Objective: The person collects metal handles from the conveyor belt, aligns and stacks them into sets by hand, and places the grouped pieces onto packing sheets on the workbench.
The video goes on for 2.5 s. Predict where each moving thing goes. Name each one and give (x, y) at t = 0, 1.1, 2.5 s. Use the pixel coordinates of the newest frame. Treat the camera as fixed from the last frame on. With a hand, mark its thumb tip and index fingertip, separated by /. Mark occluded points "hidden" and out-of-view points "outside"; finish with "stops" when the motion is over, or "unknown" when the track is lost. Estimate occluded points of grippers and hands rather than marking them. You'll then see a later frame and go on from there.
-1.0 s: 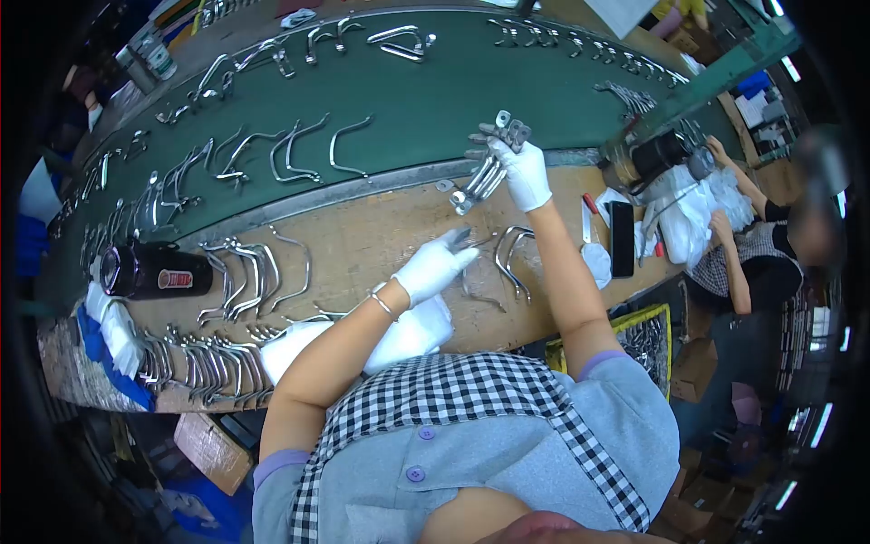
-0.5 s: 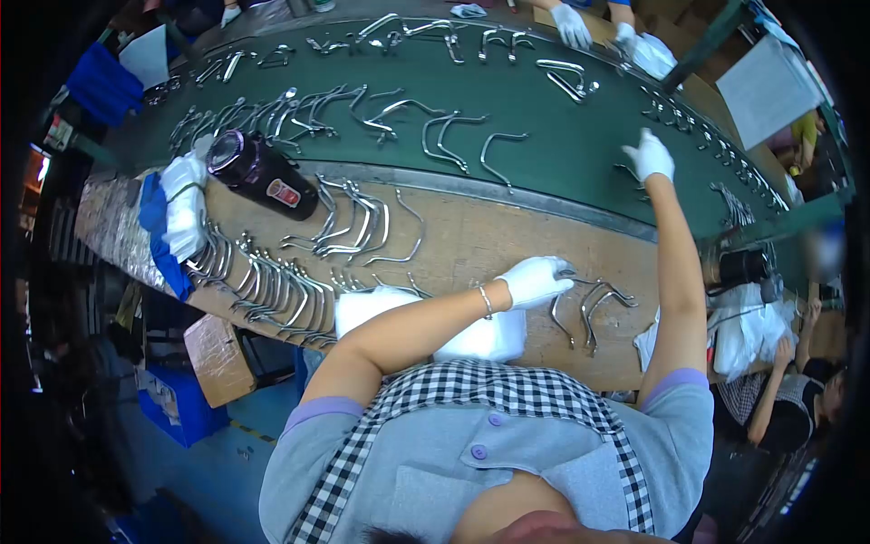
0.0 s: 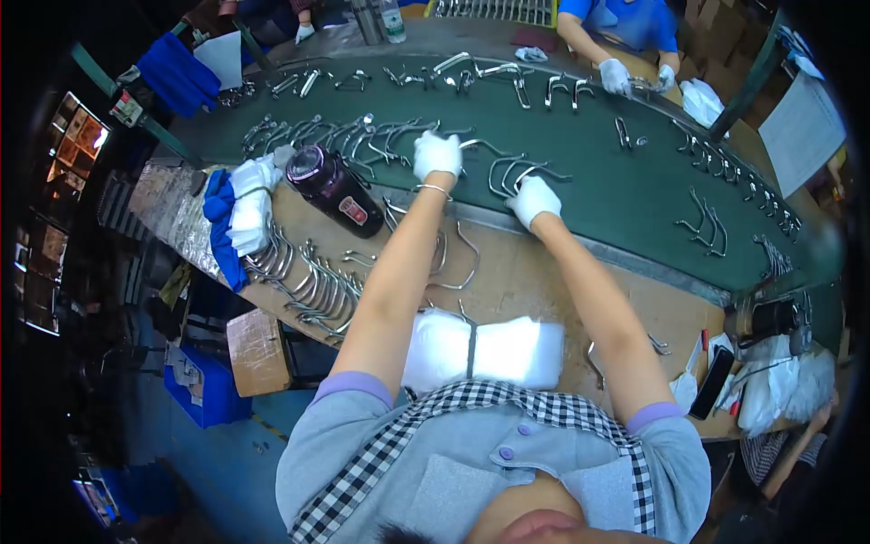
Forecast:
small set of curved chrome handles: (517, 175) (580, 273) (569, 287)
curved chrome handle: (465, 144) (536, 193) (572, 259)
left hand: (454, 137)/(434, 138) (511, 179)/(514, 178) (570, 266)/(564, 245)
right hand: (511, 200)/(523, 193) (584, 286)/(578, 275) (565, 279)/(571, 264)

